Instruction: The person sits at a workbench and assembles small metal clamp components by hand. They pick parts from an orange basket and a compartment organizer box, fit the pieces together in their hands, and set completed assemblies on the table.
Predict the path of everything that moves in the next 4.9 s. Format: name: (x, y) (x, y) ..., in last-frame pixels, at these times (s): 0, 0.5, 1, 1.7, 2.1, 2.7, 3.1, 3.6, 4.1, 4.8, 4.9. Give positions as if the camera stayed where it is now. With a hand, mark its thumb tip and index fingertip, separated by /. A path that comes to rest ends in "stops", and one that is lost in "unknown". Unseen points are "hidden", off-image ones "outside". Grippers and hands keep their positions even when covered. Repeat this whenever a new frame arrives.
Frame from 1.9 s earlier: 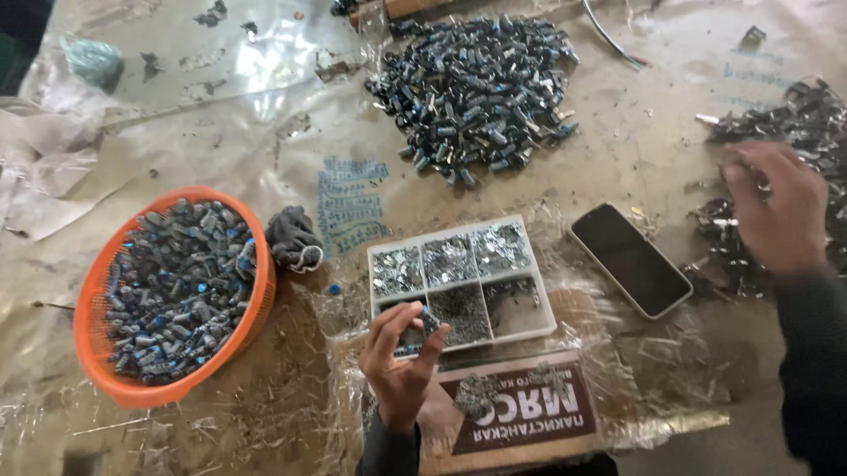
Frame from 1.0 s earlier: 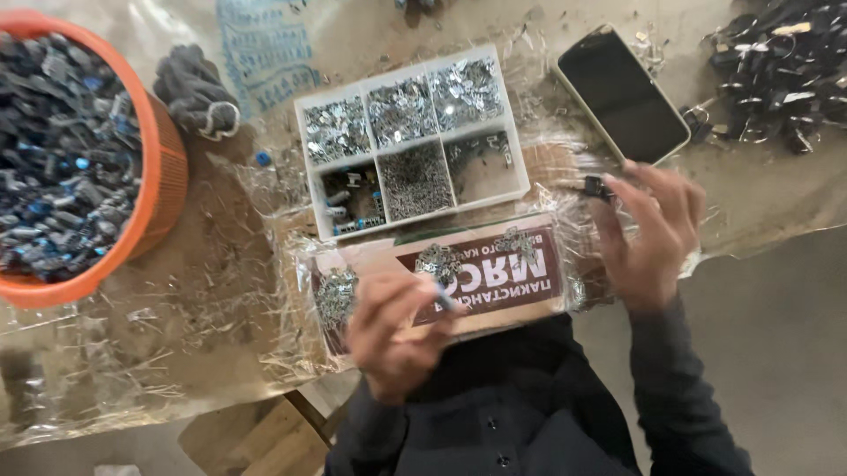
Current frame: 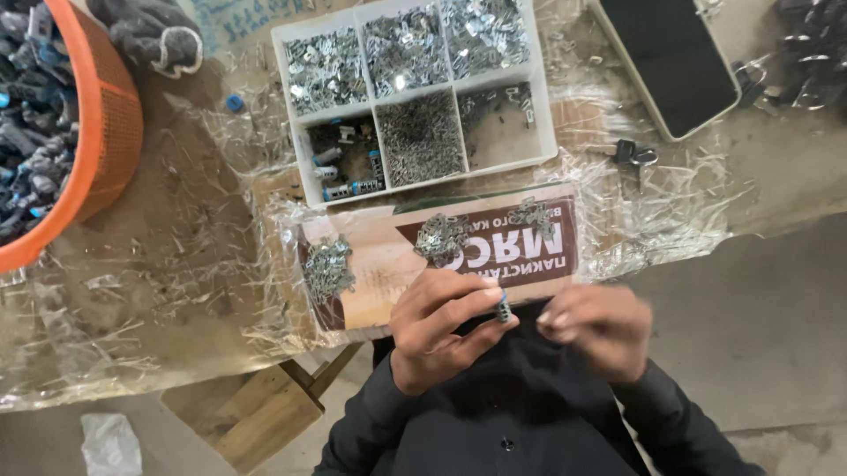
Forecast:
grey lock cylinder with blue cap: (504, 307) (464, 320) (437, 317) (272, 349) (396, 336) (457, 321) (464, 325) (472, 325) (470, 321) (486, 318) (483, 317)
left hand: (511, 319)/(495, 295) (470, 332)/(445, 305) (433, 336)/(412, 311) (295, 360)/(252, 345) (414, 352)/(378, 326) (470, 343)/(441, 304) (471, 348)/(447, 305) (481, 348)/(458, 307) (478, 341)/(456, 303) (477, 351)/(464, 307) (470, 335)/(464, 306)
right hand: (548, 322)/(553, 311) (477, 307)/(484, 306) (455, 311)/(457, 294) (329, 337)/(316, 278) (455, 332)/(451, 322) (474, 313)/(487, 294) (478, 311)/(488, 308) (480, 319)/(489, 313) (486, 313)/(488, 310) (500, 327)/(499, 301) (500, 329)/(500, 302)

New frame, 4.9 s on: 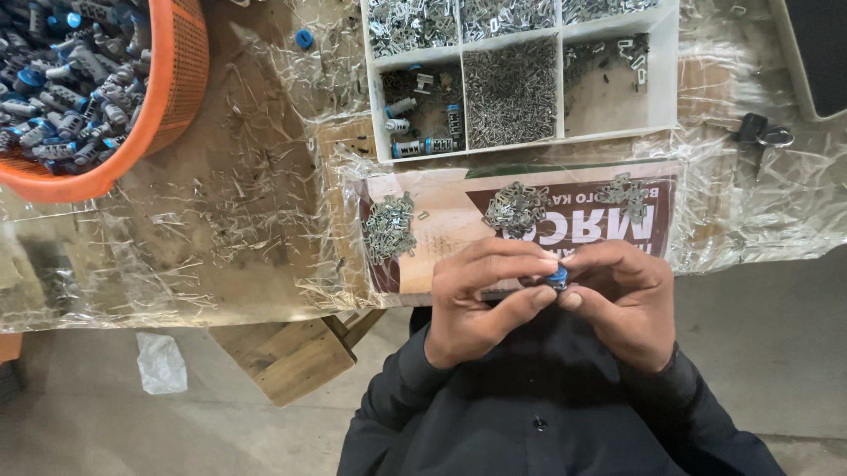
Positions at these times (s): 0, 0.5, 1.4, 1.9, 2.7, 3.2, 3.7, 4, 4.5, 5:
grey lock cylinder with blue cap: (557, 279) (555, 287) (564, 319) (541, 285) (556, 292) (574, 306) (567, 295) (553, 304) (529, 287) (558, 298)
left hand: (546, 294)/(546, 265) (540, 296)/(550, 274) (570, 321)/(568, 304) (554, 293)/(531, 266) (565, 302)/(555, 270) (569, 317)/(573, 283) (561, 306)/(576, 277) (551, 318)/(552, 285) (537, 302)/(527, 266) (554, 312)/(554, 274)
right hand: (567, 293)/(571, 266) (566, 299)/(570, 271) (585, 329)/(569, 295) (561, 271)/(615, 203) (587, 325)/(583, 312) (585, 295)/(603, 289) (583, 291)/(595, 284) (565, 297)/(576, 269) (582, 313)/(569, 289) (581, 299)/(592, 301)

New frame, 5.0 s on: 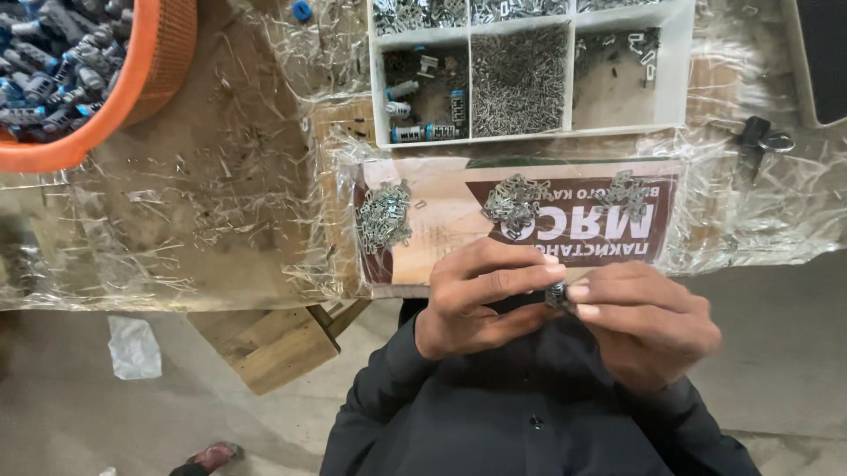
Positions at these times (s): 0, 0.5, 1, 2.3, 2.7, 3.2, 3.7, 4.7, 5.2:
left hand: (550, 307)/(554, 269) (552, 306)/(558, 267) (555, 306)/(553, 268) (562, 319)/(567, 280) (557, 313)/(565, 278) (554, 311)/(563, 276) (553, 310)/(556, 276) (559, 304)/(552, 264) (553, 300)/(550, 266)
right hand: (577, 294)/(588, 297) (573, 291)/(571, 291) (573, 273)/(609, 227) (591, 307)/(611, 302) (580, 297)/(585, 300) (570, 294)/(581, 295) (568, 297)/(566, 265) (586, 272)/(596, 267) (569, 287)/(577, 278)

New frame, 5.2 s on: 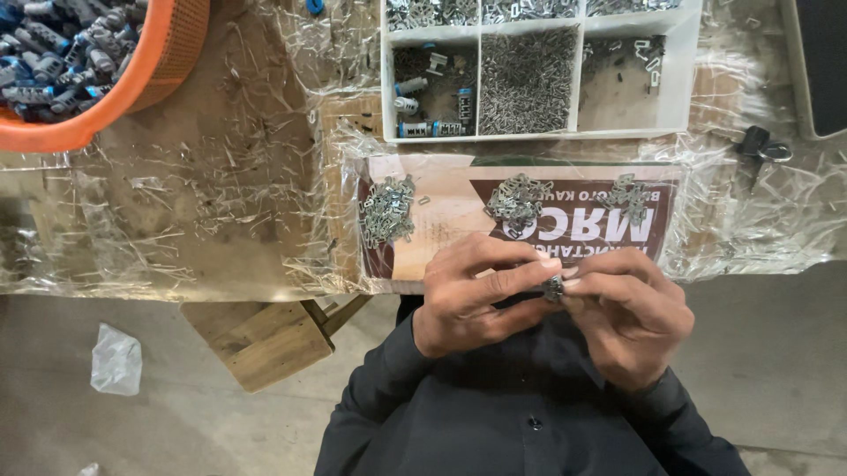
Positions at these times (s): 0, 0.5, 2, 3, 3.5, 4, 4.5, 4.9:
grey lock cylinder with blue cap: (555, 287) (565, 278) (579, 256) (549, 288) hidden hidden hidden hidden
black-headed keys on a ring: (761, 147) (761, 147) (620, 255) (587, 292) hidden hidden hidden hidden
left hand: (553, 300)/(552, 265) (543, 286)/(567, 266) (566, 273)/(576, 256) (545, 311)/(532, 273) (478, 231)/(469, 203) (477, 221)/(468, 196) (450, 160)/(455, 132) (419, 90)/(414, 75)
right hand: (568, 289)/(577, 279) (618, 268)/(611, 250) (609, 263)/(611, 240) (585, 290)/(578, 276) outside/(815, 91) outside (779, 146)/(765, 142) (746, 131)/(771, 129)

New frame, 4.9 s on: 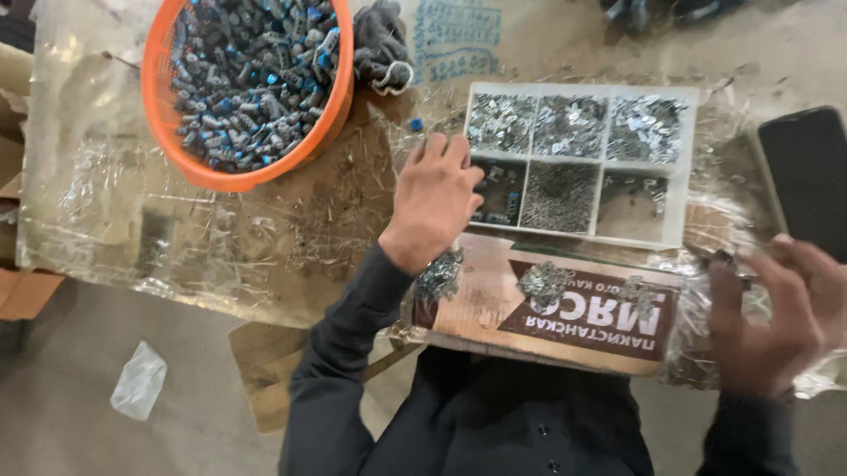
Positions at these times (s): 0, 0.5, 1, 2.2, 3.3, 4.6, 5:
grey lock cylinder with blue cap: hidden (479, 177) (582, 244) (557, 170) (548, 167) (560, 180) (566, 189)
left hand: (473, 199)/(472, 188) (479, 208)/(488, 187) (584, 275)/(581, 249) (558, 188)/(551, 147) (543, 189)/(544, 148) (552, 192)/(561, 159) (557, 201)/(564, 166)
right hand: (722, 267)/(742, 268) outside (603, 263)/(625, 222) (576, 173)/(573, 173) (574, 159)/(587, 158) (575, 186)/(572, 178) (578, 194)/(577, 179)

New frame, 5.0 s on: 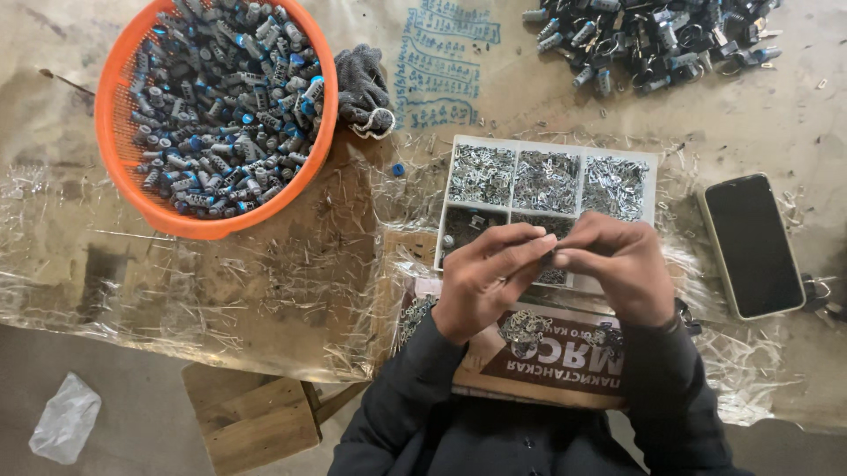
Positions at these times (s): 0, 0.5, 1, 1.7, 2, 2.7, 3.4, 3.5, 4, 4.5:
grey lock cylinder with blue cap: (551, 254) (534, 238) (538, 244) (539, 245) (544, 249) (543, 250) (539, 240) stops
left hand: (543, 266)/(551, 239) (535, 257)/(532, 222) (539, 261)/(533, 228) (538, 257)/(542, 226) (542, 263)/(540, 230) (547, 266)/(540, 232) (540, 257)/(532, 223) stops
right hand: (560, 256)/(559, 242) (556, 224)/(564, 218) (558, 237)/(554, 240) (553, 238)/(555, 234) (563, 237)/(565, 243) (556, 237)/(560, 242) (550, 223)/(552, 217) (556, 224)/(559, 218) (564, 234)/(569, 234) (559, 238)/(556, 232)

